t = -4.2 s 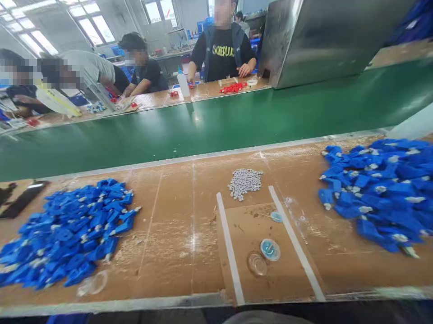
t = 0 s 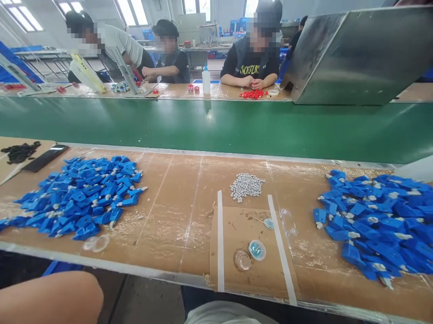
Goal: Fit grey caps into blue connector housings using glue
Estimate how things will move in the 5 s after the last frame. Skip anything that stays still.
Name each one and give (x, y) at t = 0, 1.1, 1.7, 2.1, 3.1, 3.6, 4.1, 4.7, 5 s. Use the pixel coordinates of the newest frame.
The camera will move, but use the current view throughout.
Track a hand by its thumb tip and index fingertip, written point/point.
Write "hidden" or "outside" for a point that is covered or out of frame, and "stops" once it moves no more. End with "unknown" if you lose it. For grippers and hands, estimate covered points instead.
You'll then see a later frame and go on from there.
blue connector housing: hidden hidden hidden (196, 205) (242, 188) (243, 196) (246, 198) (255, 209) (255, 209)
thin wooden glue stick: (256, 248) (256, 248) (256, 248) (256, 248) (256, 248) (261, 253) (265, 234) (271, 211) (266, 205)

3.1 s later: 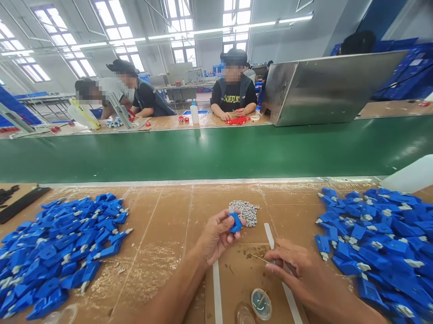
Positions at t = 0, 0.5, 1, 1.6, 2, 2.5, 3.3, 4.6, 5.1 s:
blue connector housing: (235, 222) (237, 232) (241, 234) (252, 246) (252, 247) (252, 247) (251, 249) (232, 230) (235, 232)
thin wooden glue stick: (261, 302) (268, 305) (269, 279) (270, 248) (263, 241) (262, 242) (269, 301) hidden hidden
left hand: (238, 217)/(240, 213) (240, 225)/(244, 225) (243, 228)/(249, 231) (253, 236)/(262, 247) (253, 236)/(261, 250) (252, 235)/(261, 251) (253, 240)/(261, 249) (228, 222)/(238, 225) (232, 223)/(242, 227)
right hand: (269, 264)/(267, 271) (264, 289)/(273, 307) (268, 298)/(266, 313) (277, 237)/(273, 245) (271, 233)/(267, 241) (267, 237)/(264, 244) (278, 296)/(273, 301) (259, 205)/(260, 213) (262, 216)/(257, 225)

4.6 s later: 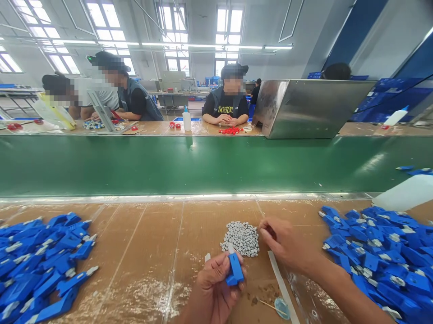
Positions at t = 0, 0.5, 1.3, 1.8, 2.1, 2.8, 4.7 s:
blue connector housing: (234, 268) (239, 275) (248, 288) (249, 288) (251, 287) (254, 292) (165, 244)
small grey cap: hidden (271, 254) (265, 271) (262, 270) (260, 273) (259, 278) hidden
left hand: (230, 259)/(240, 259) (235, 259)/(246, 263) (244, 267)/(257, 279) (245, 265)/(258, 280) (248, 269)/(260, 283) (251, 274)/(262, 293) (276, 303)/(280, 289)
right hand: (261, 228)/(263, 238) (272, 248)/(264, 259) (263, 267)/(265, 277) (261, 267)/(262, 277) (257, 271)/(261, 285) (253, 283)/(263, 289) (314, 220)/(314, 225)

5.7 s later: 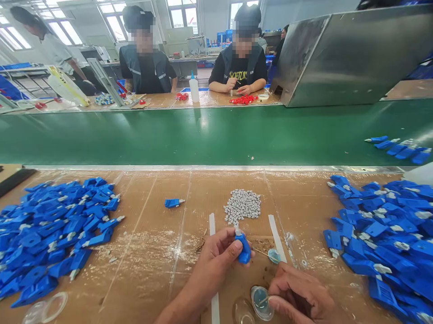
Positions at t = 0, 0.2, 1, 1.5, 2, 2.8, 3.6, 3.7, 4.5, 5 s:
blue connector housing: (242, 248) (242, 249) (243, 251) (244, 254) (245, 256) (241, 253) (243, 253) (243, 253) (241, 250) (240, 249)
thin wooden glue stick: (264, 301) (264, 302) (266, 311) (255, 242) (251, 243) (257, 295) hidden hidden hidden hidden
left hand: (244, 241)/(248, 244) (245, 241)/(248, 245) (244, 241)/(251, 251) (243, 240)/(252, 249) (244, 242)/(253, 255) (242, 240)/(251, 244) (238, 240)/(249, 249) (239, 240)/(249, 247) (238, 240)/(248, 251) (237, 240)/(243, 253)
right hand: (265, 291)/(272, 307) (266, 296)/(271, 312) (269, 302)/(274, 318) (266, 238)/(260, 245) (259, 244)/(255, 248) (280, 250)/(267, 243) (263, 217)/(268, 225) (263, 226)/(263, 228) (244, 242)/(247, 252) (240, 242)/(243, 252)

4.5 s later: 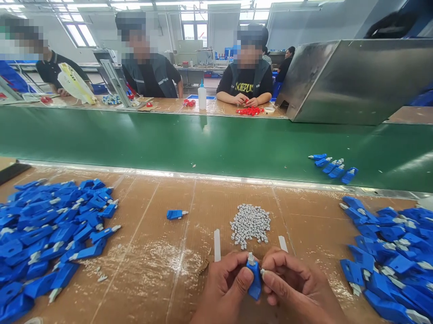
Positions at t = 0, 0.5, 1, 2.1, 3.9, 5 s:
blue connector housing: (254, 278) (252, 277) (260, 295) (165, 193) stops
small grey cap: (262, 272) (258, 269) (268, 288) hidden hidden hidden
small bunch of blue connector housings: (334, 167) (334, 167) (334, 167) (295, 161) hidden hidden
left hand: (254, 269)/(263, 281) (252, 268)/(257, 283) (265, 284)/(268, 309) (150, 206)/(134, 189) unknown
right hand: (262, 273)/(263, 284) (257, 272)/(258, 282) (266, 292)/(270, 281) (298, 163)/(302, 158) (369, 265)/(342, 259) outside

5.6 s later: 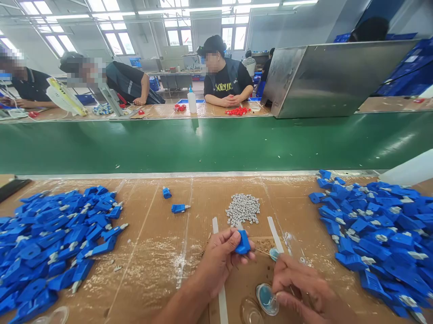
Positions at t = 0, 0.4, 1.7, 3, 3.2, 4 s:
blue connector housing: (242, 242) (250, 250) (246, 247) (246, 249) (246, 249) (244, 245)
thin wooden glue stick: (272, 298) (262, 242) (265, 290) hidden hidden hidden
left hand: (244, 231)/(247, 241) (250, 238)/(257, 249) (247, 238)/(253, 247) (244, 236)/(252, 246) stops
right hand: (276, 289)/(279, 304) (271, 238)/(266, 247) unknown

